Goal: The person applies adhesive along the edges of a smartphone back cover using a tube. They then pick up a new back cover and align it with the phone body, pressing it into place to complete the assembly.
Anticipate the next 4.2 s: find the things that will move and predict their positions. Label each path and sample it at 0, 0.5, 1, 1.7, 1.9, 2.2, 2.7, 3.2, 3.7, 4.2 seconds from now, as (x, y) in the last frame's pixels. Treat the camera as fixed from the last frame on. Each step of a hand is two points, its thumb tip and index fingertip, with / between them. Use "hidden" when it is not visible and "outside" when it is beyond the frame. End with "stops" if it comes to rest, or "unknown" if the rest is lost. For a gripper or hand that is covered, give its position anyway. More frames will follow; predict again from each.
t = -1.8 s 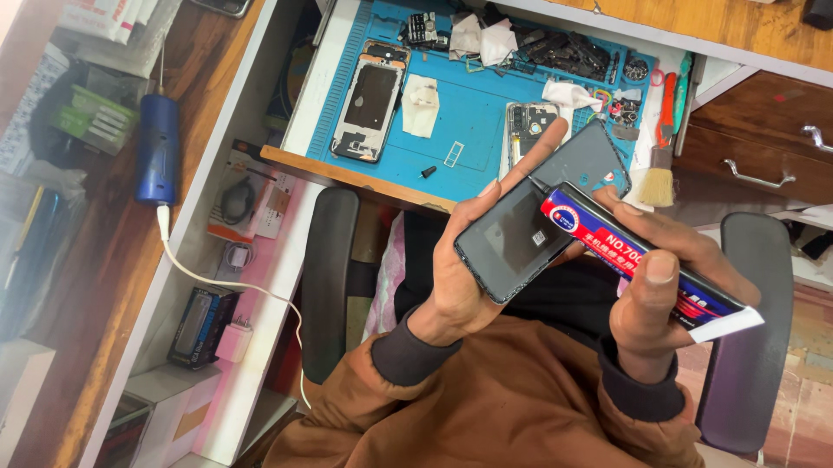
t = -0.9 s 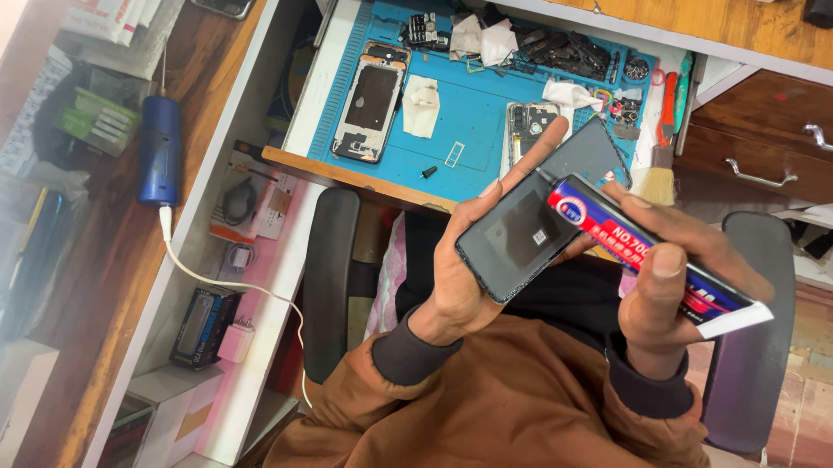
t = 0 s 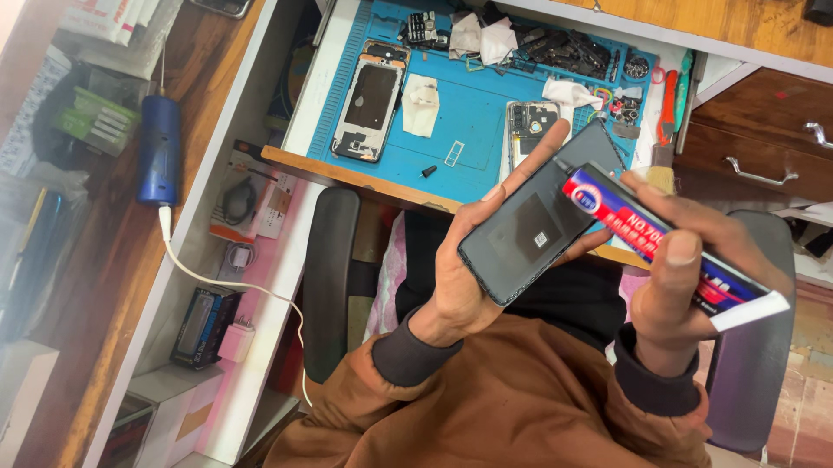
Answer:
red and blue adhesive tube: (666, 247) (668, 248) (668, 243) (666, 240) (667, 240) (664, 243) (667, 241) (689, 228) (689, 229) (706, 227)
left hand: (494, 185)/(559, 130) (493, 188)/(559, 132) (490, 189)/(557, 132) (484, 187)/(555, 134) (478, 188)/(554, 135) (480, 188)/(555, 137) (483, 189)/(556, 136) (490, 198)/(561, 140) (490, 203)/(559, 141) (499, 206)/(566, 142)
right hand: (678, 239)/(655, 203) (678, 239)/(660, 205) (677, 232)/(660, 199) (672, 228)/(659, 193) (675, 227)/(664, 191) (676, 234)/(658, 196) (675, 231)/(659, 194) (694, 221)/(683, 183) (699, 222)/(684, 189) (719, 219)/(703, 180)

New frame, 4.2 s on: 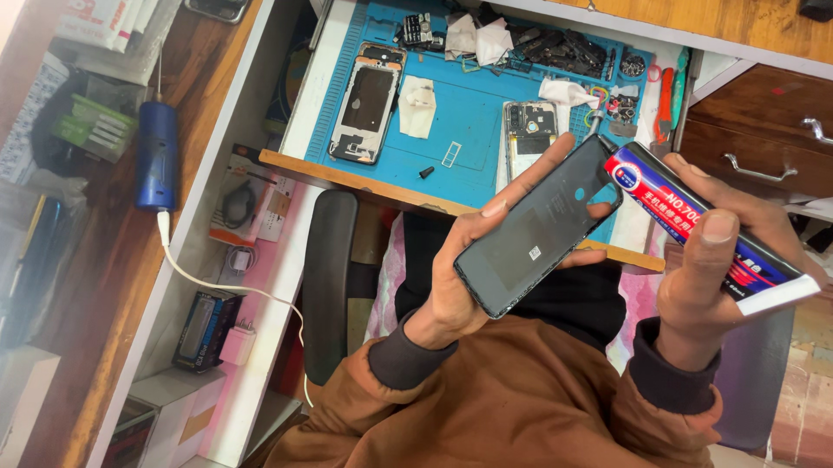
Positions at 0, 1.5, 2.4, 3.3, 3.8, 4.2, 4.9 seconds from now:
red and blue adhesive tube: (703, 226) (701, 256) (714, 250) (413, 203) (454, 213) (473, 210) (488, 208)
blue phone back cover: (539, 227) (541, 239) (553, 249) (346, 162) (363, 156) (390, 155) (411, 172)
left hand: (496, 206)/(563, 141) (525, 213)/(553, 126) (589, 257)/(556, 142) (442, 209)/(416, 184) (480, 218)/(448, 182) (494, 221)/(468, 191) (509, 224)/(483, 190)
right hand: (716, 217)/(700, 179) (756, 267)/(696, 233) (789, 268)/(709, 228) (687, 152)/(664, 145) (437, 181)/(429, 164) (424, 190)/(420, 179) (545, 180)/(548, 158)

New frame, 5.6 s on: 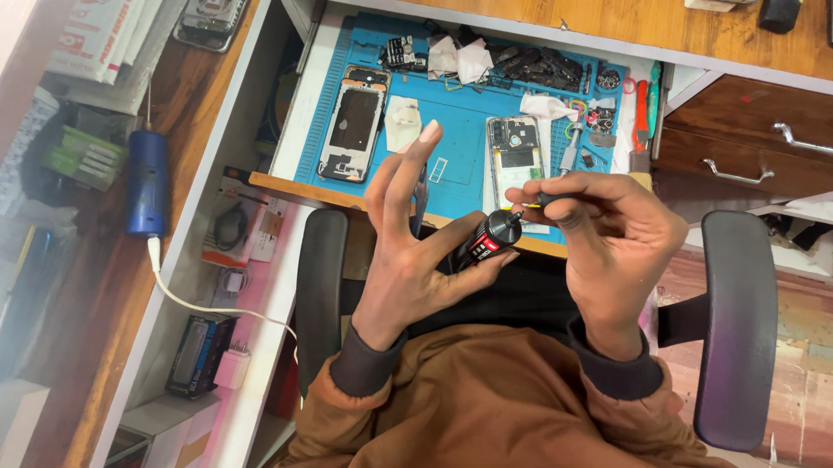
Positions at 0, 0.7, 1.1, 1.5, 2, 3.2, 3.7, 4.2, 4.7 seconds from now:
red and blue adhesive tube: (485, 242) (485, 245) (486, 247) (482, 250) (470, 246) (465, 246) stops
blue phone back cover: (419, 205) (427, 197) (429, 200) (433, 197) (424, 197) (432, 193) (432, 194) (432, 191) (423, 192)
small black tube cap: (549, 200) (548, 206) (548, 205) (532, 215) (505, 213) (485, 212) (483, 213) (482, 214) hidden
left hand: (509, 257)/(480, 223) (512, 265)/(483, 227) (513, 265)/(482, 226) (505, 266)/(477, 229) (492, 261)/(467, 229) (480, 260)/(456, 235) (479, 253)/(458, 226) (476, 249)/(456, 229) (468, 251)/(449, 229)
right hand: (554, 190)/(552, 185) (550, 192)/(549, 192) (557, 189)/(552, 181) (558, 196)/(542, 185) (501, 213)/(507, 198) (491, 212)/(488, 202) (486, 211)/(490, 202) (491, 206)/(483, 202) (490, 209)/(470, 206)

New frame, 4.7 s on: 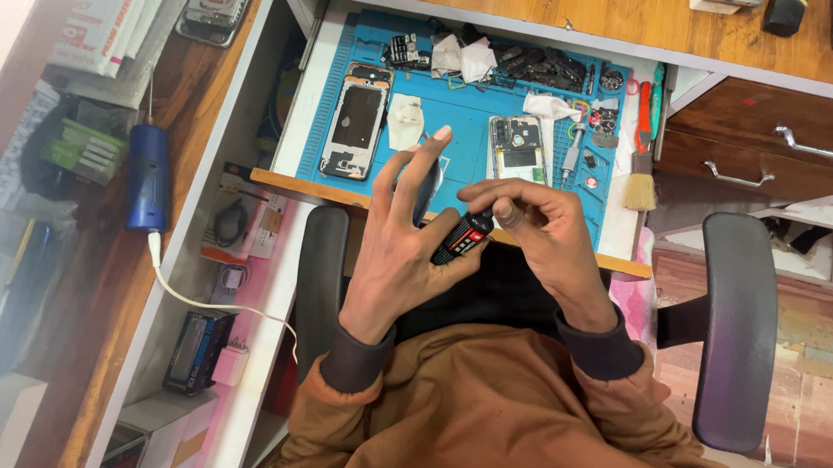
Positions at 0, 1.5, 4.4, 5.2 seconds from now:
red and blue adhesive tube: (463, 238) (405, 148) (412, 149) (412, 149)
blue phone back cover: (427, 187) (329, 175) (277, 167) (337, 161)
left hand: (471, 247)/(452, 225) (408, 183)/(383, 141) (352, 164)/(326, 130) (411, 176)/(394, 141)
right hand: (494, 205)/(474, 202) (415, 78)/(413, 77) outside (695, 194)/(691, 202)

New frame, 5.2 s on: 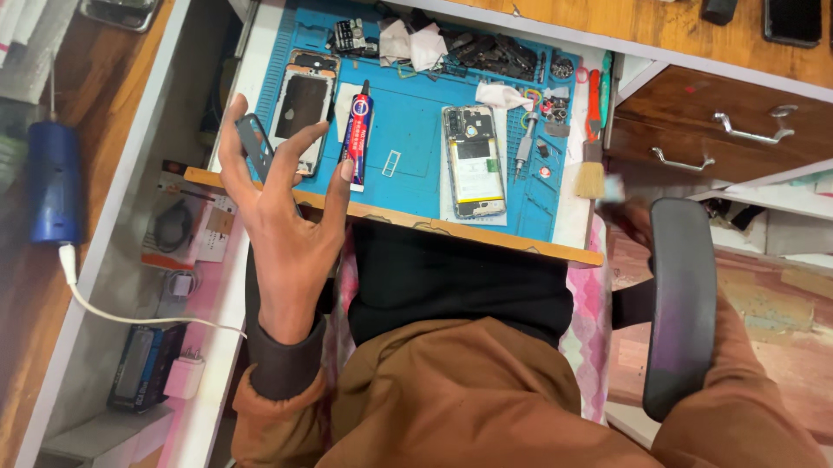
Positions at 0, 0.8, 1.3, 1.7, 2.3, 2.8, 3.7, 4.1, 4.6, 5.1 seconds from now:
blue phone back cover: (263, 156) (470, 171) (527, 214) (544, 201) (537, 117) (565, 124) (571, 129) (630, 121) (487, 154) (465, 159)
phone body with white battery: (474, 161) (474, 161) (474, 161) (474, 161) (474, 161) (474, 161) (489, 159) (473, 159) (440, 167) (440, 167)
left hand: (349, 169)/(326, 131) (408, 113)/(409, 65) (488, 134)/(493, 87) (466, 102)/(499, 93) (484, 99)/(473, 72) (449, 98)/(446, 116) (497, 149)/(480, 104) (467, 133)/(435, 75) (395, 114)/(444, 78) (399, 120)/(449, 83)
right hand: (645, 173)/(642, 180) (717, 153)/(681, 173) (590, 221)/(529, 213) (601, 214)/(528, 195) (577, 128)/(517, 104) (605, 143)/(550, 116) (620, 136)/(550, 105) (654, 177)/(600, 123) (474, 193)/(515, 147) (450, 200)/(501, 147)

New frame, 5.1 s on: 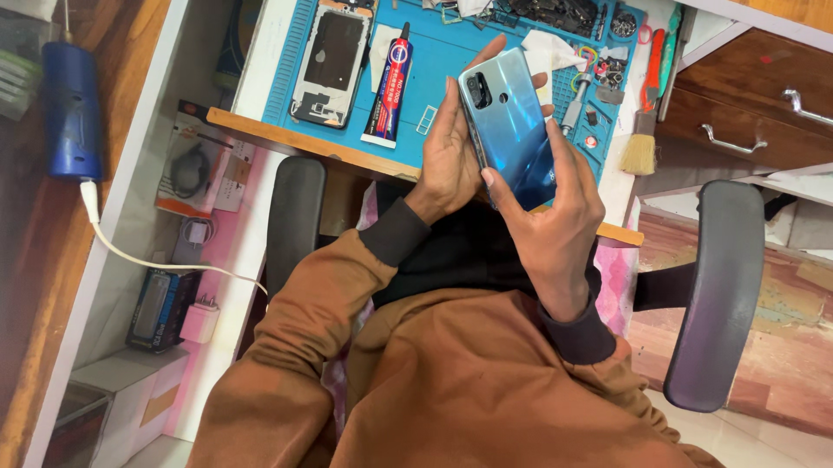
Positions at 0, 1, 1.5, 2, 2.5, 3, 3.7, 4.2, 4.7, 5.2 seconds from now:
blue phone back cover: (509, 129) (507, 129) (502, 129) (496, 134) (470, 134) (463, 129) (445, 123) (446, 125) (439, 124) (455, 141)
phone body with white battery: (504, 131) (511, 136) (502, 133) (504, 138) (494, 136) hidden (455, 122) (457, 121) (450, 120) (482, 138)
white LCD packet with yellow print: (543, 91) (543, 91) (543, 91) (543, 91) (543, 91) (543, 91) (527, 104) (485, 138) (477, 141) (503, 154)
left hand: (441, 79)/(500, 41) (444, 81)/(502, 40) (442, 79)/(503, 40) (435, 88)/(499, 47) (485, 117)/(464, 47) (483, 118)/(467, 44) (434, 90)/(451, 84) (455, 97)/(454, 54) (445, 97)/(423, 66) (471, 127)/(423, 76)
right hand: (487, 172)/(552, 118) (484, 175)/(545, 124) (478, 174)/(541, 124) (479, 187)/(536, 133) (528, 185)/(518, 160) (557, 140)/(556, 127) (540, 132)/(563, 120) (468, 205)/(472, 169) (473, 194)/(468, 185) (493, 183)/(489, 202)

